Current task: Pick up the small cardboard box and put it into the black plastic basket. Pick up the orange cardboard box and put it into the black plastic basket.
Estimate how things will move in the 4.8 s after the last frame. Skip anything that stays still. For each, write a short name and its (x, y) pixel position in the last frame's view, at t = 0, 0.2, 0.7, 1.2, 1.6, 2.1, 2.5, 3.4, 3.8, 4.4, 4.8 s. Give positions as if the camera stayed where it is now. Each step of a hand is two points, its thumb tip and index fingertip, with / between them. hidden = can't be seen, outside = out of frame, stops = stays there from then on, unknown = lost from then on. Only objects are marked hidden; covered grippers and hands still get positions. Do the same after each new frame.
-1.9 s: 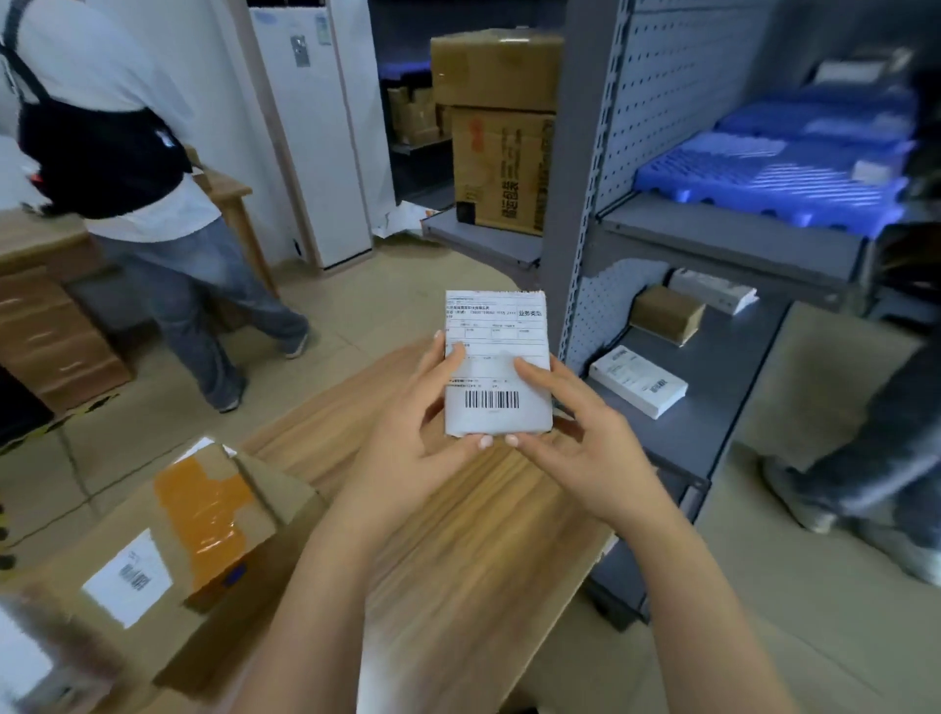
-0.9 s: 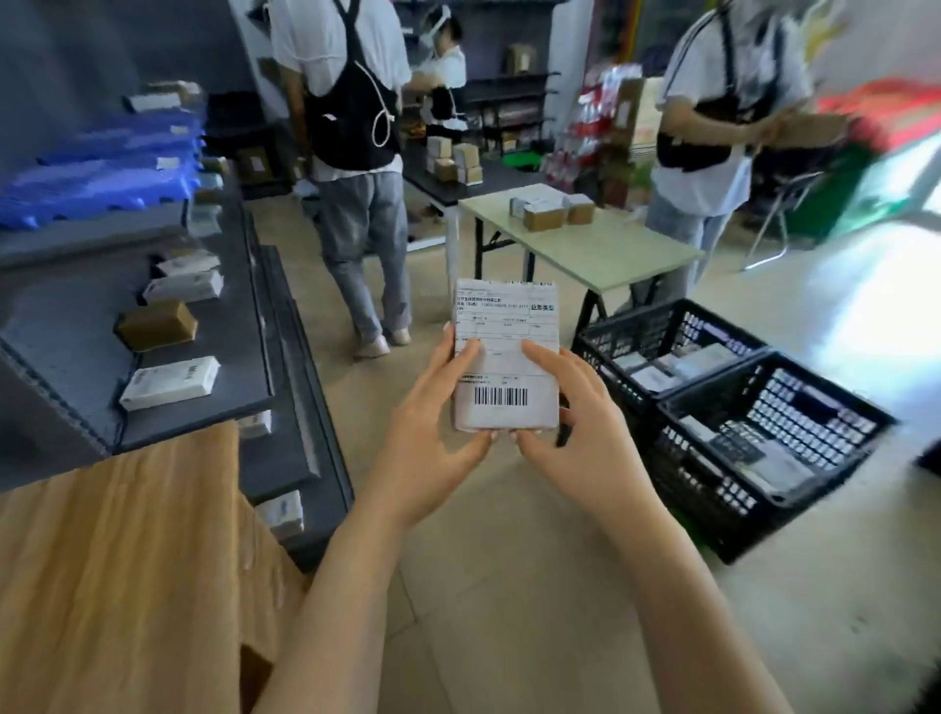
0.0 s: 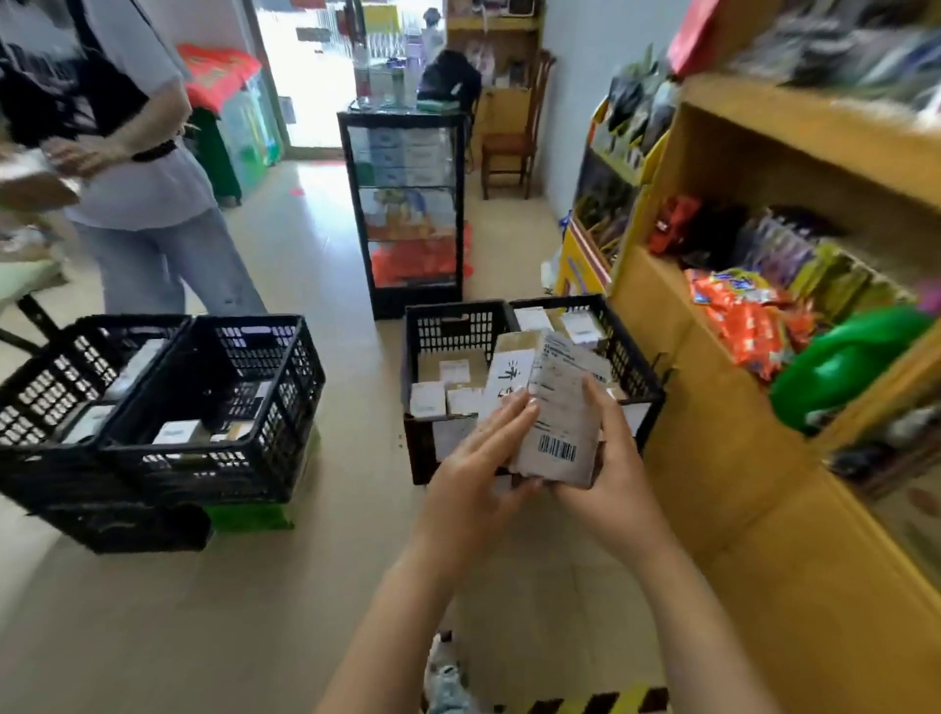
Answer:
small cardboard box with white shipping label: (548, 408) (588, 361) (588, 267) (526, 271) (491, 309) (469, 395) (465, 404) (465, 405) (465, 405) hidden hidden
left hand: (539, 484)/(534, 398) (576, 417)/(579, 342) (564, 295)/(569, 242) (515, 288)/(509, 247) (491, 304)/(480, 287) (467, 389)/(457, 372) (466, 394)/(453, 376) (445, 297)/(435, 284) (372, 258)/(351, 239) (128, 669)/outside unknown
right hand: (528, 476)/(580, 372) (571, 414)/(621, 329) (578, 305)/(603, 240) (527, 291)/(533, 246) (499, 308)/(501, 288) (481, 386)/(478, 359) (476, 395)/(470, 374) (457, 289)/(444, 276) (382, 252)/(358, 231) (152, 601)/(30, 627) unknown

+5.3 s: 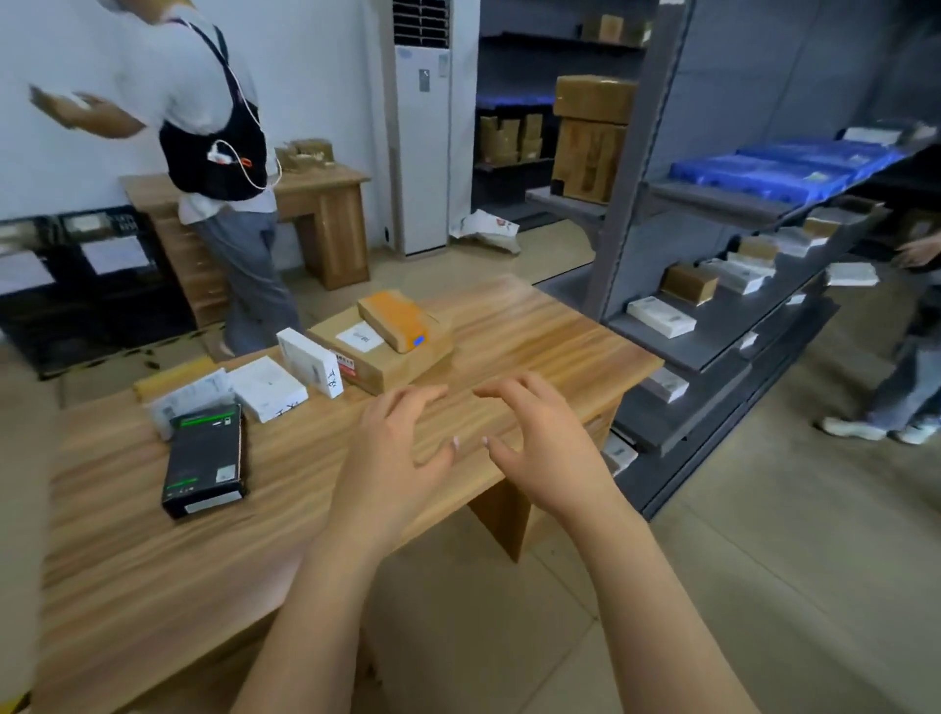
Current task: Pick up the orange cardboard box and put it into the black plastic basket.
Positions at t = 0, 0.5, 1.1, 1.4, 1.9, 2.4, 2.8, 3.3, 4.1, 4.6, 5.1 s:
cardboard box with orange tape: (394, 319) (394, 319) (394, 319) (397, 317) (375, 298) (343, 318) (337, 300) (345, 196) (364, 148) (371, 195) (363, 237)
left hand: (453, 438)/(448, 387) (434, 338)/(424, 306) (413, 326)/(395, 300) (421, 334)/(394, 307) (401, 322)/(372, 277) (365, 336)/(333, 300) (359, 325)/(335, 292) (361, 251)/(340, 206) (382, 211)/(359, 159) (392, 241)/(371, 194) (382, 279)/(360, 237)
right hand: (485, 440)/(473, 391) (459, 339)/(448, 305) (433, 326)/(419, 296) (425, 341)/(412, 312) (402, 319)/(387, 278) (372, 352)/(358, 323) (370, 333)/(355, 300) (385, 250)/(369, 209) (402, 212)/(389, 165) (405, 238)/(386, 198) (396, 274)/(376, 240)

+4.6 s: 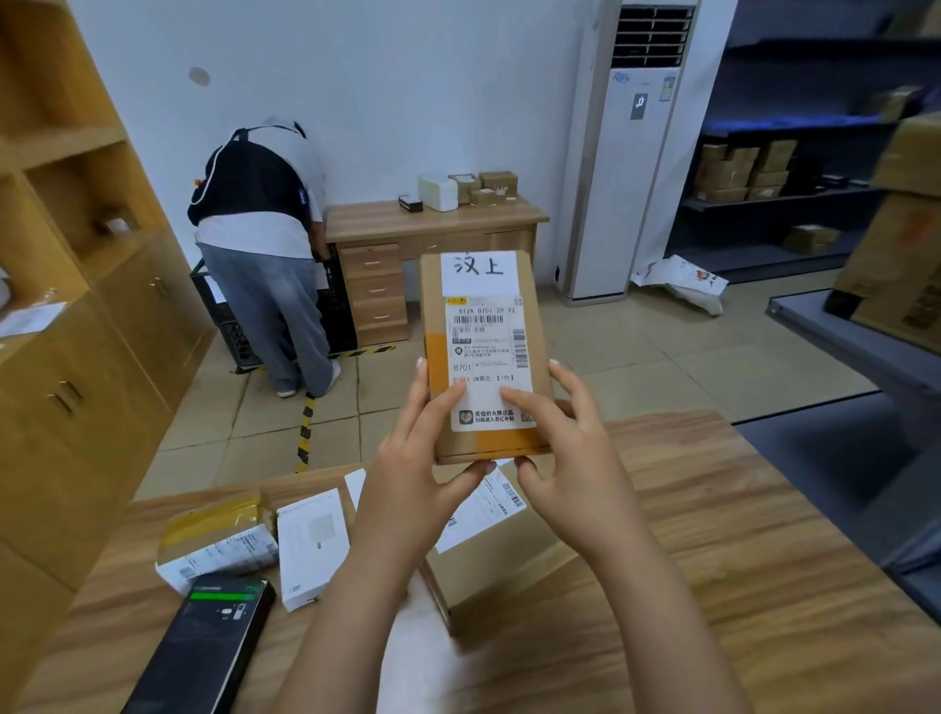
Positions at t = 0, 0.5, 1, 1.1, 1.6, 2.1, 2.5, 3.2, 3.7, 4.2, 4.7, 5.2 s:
cardboard box with orange tape: (484, 356) (455, 420) (303, 520) (250, 586) hidden hidden hidden hidden hidden hidden hidden hidden
left hand: (493, 467)/(471, 382) (463, 526)/(442, 443) (351, 629)/(298, 554) (315, 694)/(242, 623) unknown
right hand: (522, 460)/(499, 389) (490, 519)/(470, 449) (373, 606)/(328, 541) (329, 669)/(279, 600) unknown

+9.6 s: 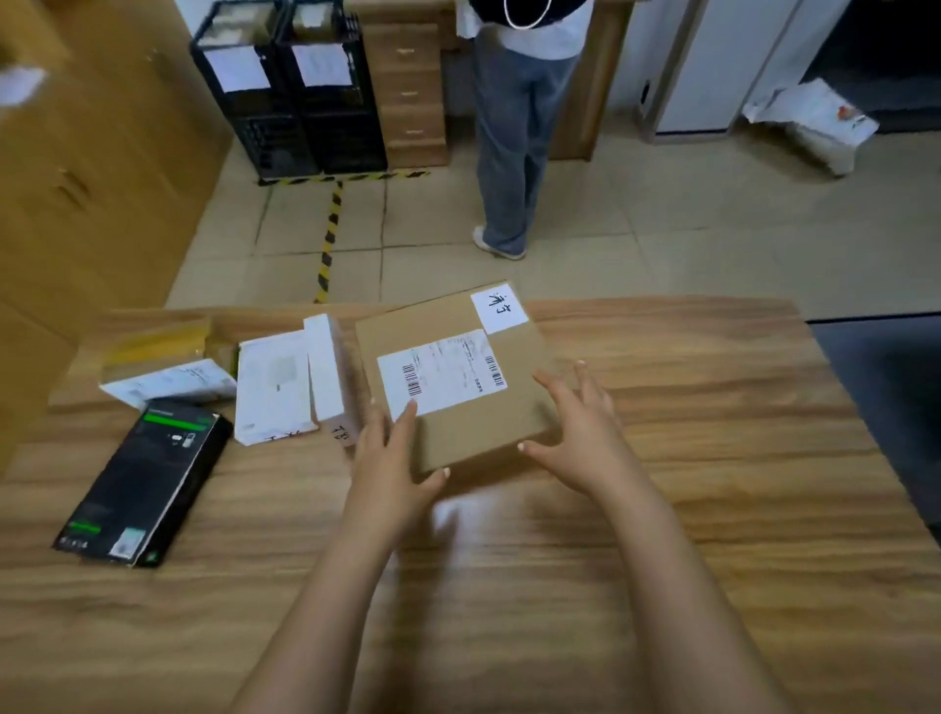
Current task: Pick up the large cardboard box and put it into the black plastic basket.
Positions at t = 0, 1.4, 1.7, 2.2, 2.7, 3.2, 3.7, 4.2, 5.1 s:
large flat cardboard box: (456, 375) (533, 394) (535, 406) (544, 317) outside outside (616, 12) (596, 86) (595, 183)
left hand: (449, 465)/(408, 393) (482, 448)/(455, 381) (484, 470)/(452, 391) (482, 427)/(455, 345) (481, 279)/(395, 101) (454, 284)/(380, 76) (454, 296)/(372, 76) (452, 346)/(352, 134) (483, 420)/(415, 264)
right hand: (519, 445)/(533, 368) (553, 499)/(570, 429) (543, 509)/(585, 430) (579, 445)/(604, 354) (650, 313)/(759, 108) (633, 324)/(732, 107) (636, 341)/(750, 117) (629, 387)/(726, 184) (646, 454)/(721, 300)

